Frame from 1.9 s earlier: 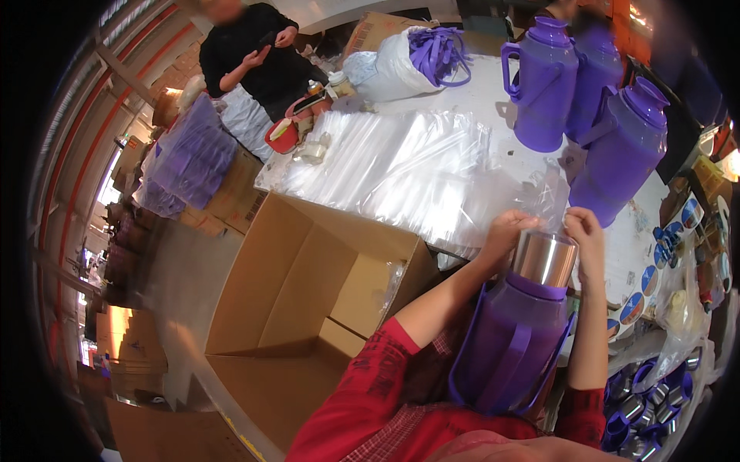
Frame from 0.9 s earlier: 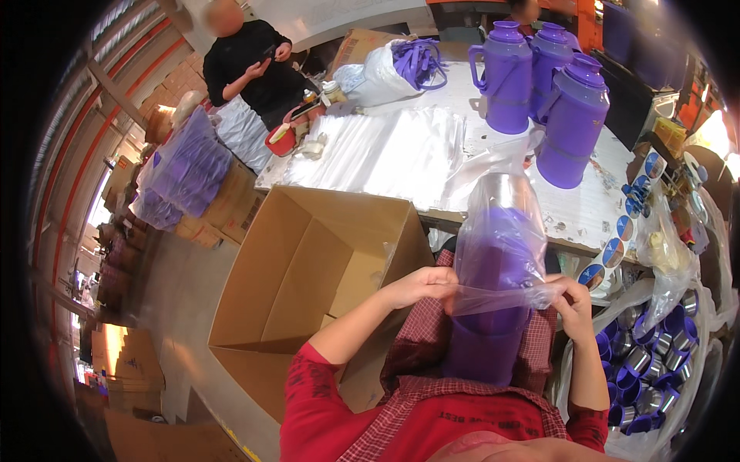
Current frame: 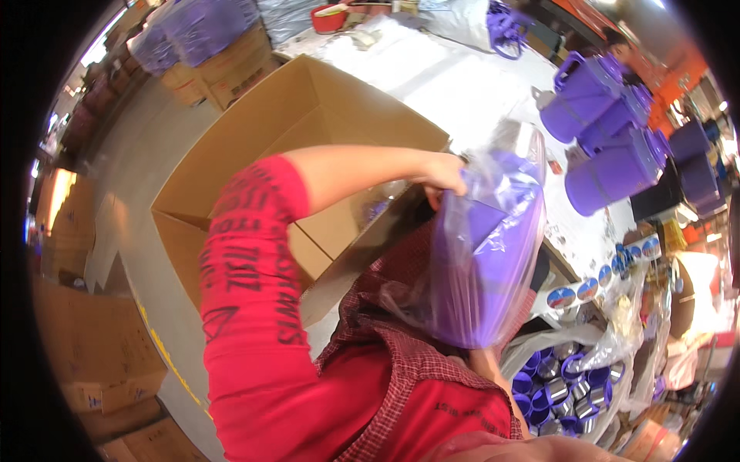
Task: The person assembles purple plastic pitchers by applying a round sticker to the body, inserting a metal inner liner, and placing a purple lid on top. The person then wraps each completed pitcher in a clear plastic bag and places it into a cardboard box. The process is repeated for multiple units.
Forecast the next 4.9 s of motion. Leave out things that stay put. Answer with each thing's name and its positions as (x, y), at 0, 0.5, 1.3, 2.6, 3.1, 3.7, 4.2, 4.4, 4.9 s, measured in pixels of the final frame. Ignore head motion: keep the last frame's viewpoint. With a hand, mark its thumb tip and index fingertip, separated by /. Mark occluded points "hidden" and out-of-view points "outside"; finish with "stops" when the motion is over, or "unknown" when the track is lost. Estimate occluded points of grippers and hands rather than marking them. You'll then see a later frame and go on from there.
purple pitcher: (486, 243) (294, 181) (349, 184) hidden (361, 170) stops
purple pitcher: (613, 171) (613, 171) (615, 173) (475, 249) (490, 251) stops
clear plastic bag: (486, 237) (294, 179) (350, 183) hidden (361, 168) stops
round blue and red sticker: hidden hidden hidden (562, 293) (575, 319) (470, 313) (468, 307) stops
left hand: (462, 197)/(461, 192) (277, 209)/(268, 206) (345, 207)/(340, 197) (512, 164)/(511, 173) (476, 168)/(475, 157) (447, 308)/(457, 276) (448, 302)/(449, 264) (447, 300)/(448, 263) (437, 265)/(437, 236)
right hand: (461, 360)/(462, 331) (500, 223)/(500, 208) (653, 142)/(667, 136) (569, 293)/(574, 292) (581, 321)/(584, 321) (487, 320)/(504, 315) (485, 314)/(504, 308) (484, 312)/(504, 306) (488, 317)/(517, 305)

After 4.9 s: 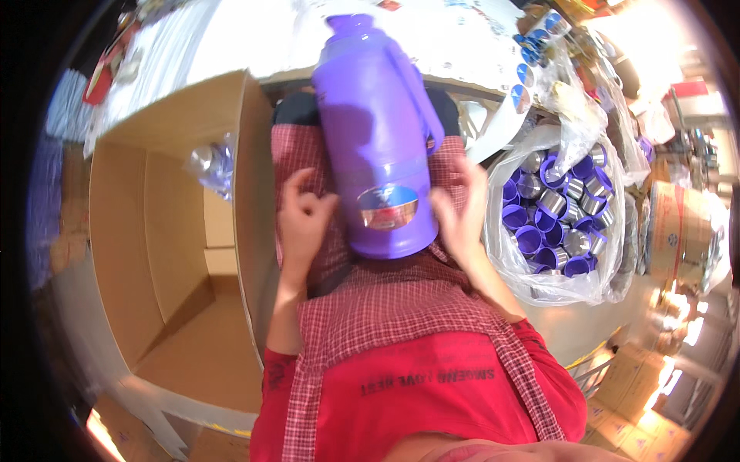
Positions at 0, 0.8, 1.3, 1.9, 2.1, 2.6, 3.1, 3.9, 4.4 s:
purple pitcher: (372, 139) (388, 139) (409, 145) (377, 135) (378, 146) (386, 129) (386, 129) (386, 129) (371, 140)
clear plastic bag: hidden hidden hidden hidden hidden (280, 20) (328, 7) (363, 72) (364, 134)
steel cup lid with purple rim: hidden hidden (501, 72) (377, 21) (381, 30) (382, 29) (382, 29) (382, 29) (357, 26)
left hand: (330, 192)/(308, 167) (390, 41)/(384, 45) (396, 30)/(391, 23) (364, 7)/outside (367, 26)/(355, 6) (294, 13)/(282, 14) (361, 22)/(369, 22) (332, 238)/(335, 232) (335, 85)/(335, 61)
right hand: (422, 202)/(444, 167) (547, 193)/(554, 192) (521, 91)/(529, 57) (422, 7)/outside (421, 22)/(403, 6) (404, 9)/outside (391, 20)/(385, 20) (455, 191)/(448, 188) (429, 262)/(414, 231)

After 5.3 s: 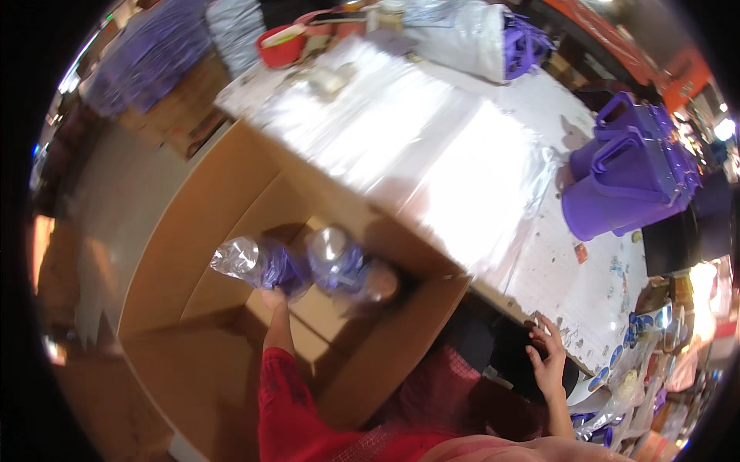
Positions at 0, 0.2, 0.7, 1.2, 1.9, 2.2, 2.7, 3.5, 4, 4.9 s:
purple pitcher: (271, 264) (289, 228) (296, 225) stops
purple pitcher: (624, 187) (624, 187) (620, 188) (596, 333) (481, 382) (479, 379) (473, 377) (506, 402) stops
clear plastic bag: (261, 263) (284, 225) (294, 221) stops
round blue and red sticker: hidden hidden hidden hidden (588, 363) (589, 359) (587, 356) (471, 460) (473, 445) (469, 445)
steel cup lid with purple rim: (240, 256) (274, 221) (289, 211) stops
left hand: (277, 285)/(266, 287) (305, 254)/(294, 250) (306, 297)/(306, 290) (507, 294)/(517, 258) (557, 309)/(554, 283) (549, 302)/(544, 282) (535, 290)/(531, 271) (456, 461)/(463, 427) (461, 443)/(458, 412) (453, 382)/(450, 363)
right hand: (530, 350)/(535, 328) (539, 345)/(546, 319) (667, 159)/(684, 151) (658, 363)/(662, 356) (593, 361)/(602, 356) (595, 355)/(604, 349) (593, 357)/(599, 355) (488, 459)/(507, 440) (488, 449)/(509, 434) (478, 456)/(516, 433)

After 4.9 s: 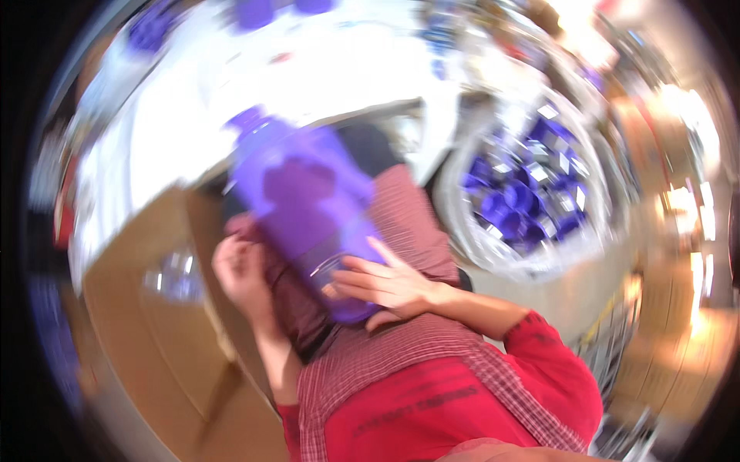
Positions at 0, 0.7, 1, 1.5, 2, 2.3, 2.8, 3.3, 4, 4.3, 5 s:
purple pitcher: (306, 214) (325, 212) (336, 195) (311, 189) (318, 187) (326, 176) (327, 187) (327, 187) (327, 187) (327, 187) (328, 214)
clear plastic bag: hidden hidden hidden hidden hidden hidden (195, 100) (249, 90) (294, 109) (308, 108) (324, 206)
steel cup lid with purple rim: hidden (539, 216) (395, 57) (275, 99) (282, 101) (294, 89) (292, 87) (292, 87) (292, 87) (292, 87) (284, 108)
left hand: (257, 247)/(236, 238) (266, 119)/(273, 114) (264, 96)/(275, 78) (246, 97)/(257, 84) (258, 103)/(262, 88) (273, 101)/(277, 76) (203, 102)/(207, 106) (273, 111)/(283, 106) (224, 158)/(229, 152) (242, 190)/(245, 194) (279, 178)/(290, 153)
right hand: (371, 276)/(370, 221) (542, 200)/(542, 200) (423, 95)/(423, 48) (298, 76)/(287, 66) (303, 90)/(295, 73) (333, 73)/(306, 62) (321, 54)/(306, 54) (298, 105)/(298, 112) (356, 120)/(357, 132) (366, 130)/(372, 139) (425, 298)/(414, 299)

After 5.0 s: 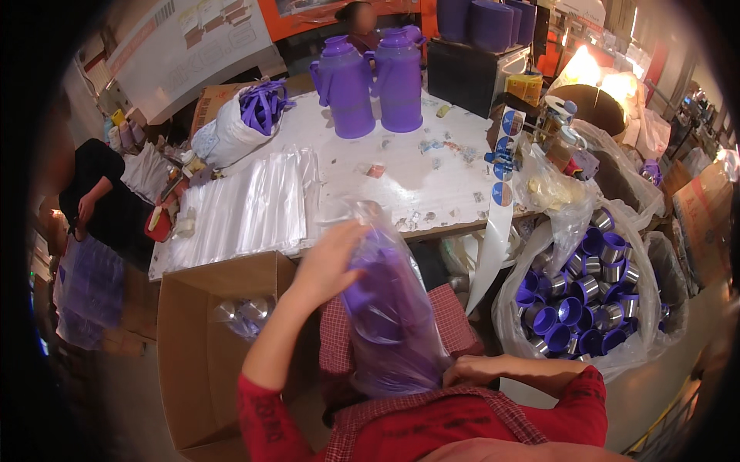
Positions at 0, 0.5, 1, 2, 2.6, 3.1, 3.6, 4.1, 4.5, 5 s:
purple pitcher: (387, 306) (236, 291) (323, 392) hidden hidden hidden (272, 357) stops
purple pitcher: (346, 88) (346, 88) (346, 88) (337, 190) (376, 301) (367, 291) stops
clear plastic bag: (387, 300) (260, 277) (329, 396) hidden hidden hidden (267, 361) stops
round blue and red sticker: (502, 194) (502, 194) hidden hidden (499, 200) (513, 196) (518, 199) (510, 201) (501, 202) (499, 192)
steel cup lid with purple rim: (364, 225) (329, 364) (318, 417) hidden hidden hidden (272, 367) stops
left hand: (356, 272)/(367, 256) (214, 361)/(206, 354) (297, 375)/(297, 380) (258, 212)/(265, 194) (335, 216)/(330, 220) (161, 264)/(111, 274) (151, 350)/(117, 357) (160, 350)/(127, 352) (155, 336)/(124, 335) (118, 307)/(102, 310)
right hand: (455, 391)/(446, 390) (421, 215)/(414, 213) (403, 235)/(395, 222) (354, 148)/(343, 137) (501, 189)/(505, 177) (510, 184)/(512, 179) (515, 190)/(515, 185) (526, 195)/(526, 191) (508, 204)/(512, 201) (512, 193)/(513, 190)

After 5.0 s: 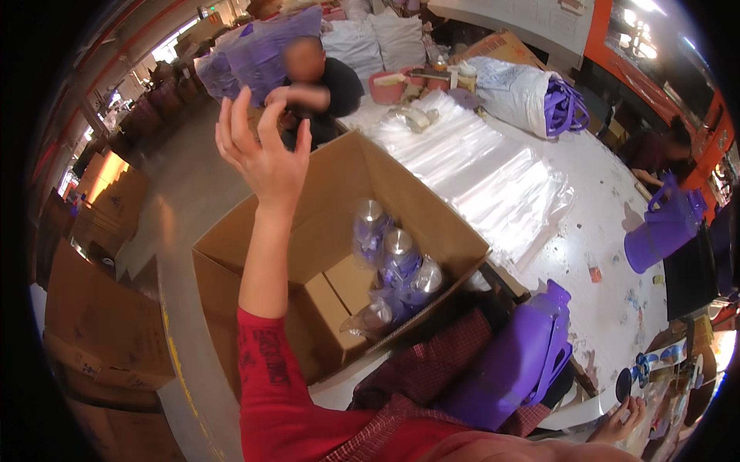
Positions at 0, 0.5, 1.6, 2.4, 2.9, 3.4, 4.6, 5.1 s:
purple pitcher: (515, 360) (515, 360) (509, 368) (501, 362) (497, 371) (512, 388) (519, 385) (519, 385)
round blue and red sticker: (623, 386) (616, 413) (474, 420) (469, 410) hidden hidden hidden hidden
steel cup lid with purple rim: hidden hidden hidden hidden outside (594, 331) (588, 324) (588, 324)
left hand: (299, 121)/(277, 105) (390, 318)/(357, 334) (458, 409)/(463, 380) (512, 317)/(512, 289) (570, 289)/(571, 303) (592, 294)/(592, 293) (566, 284)/(565, 286) (552, 261)/(558, 268)
right hand: (629, 402)/(632, 401) (621, 435)/(626, 432) (491, 431)/(490, 435) (496, 423)/(505, 429) outside (616, 363)/(629, 321) (581, 291)/(571, 290) (598, 341)/(602, 336)

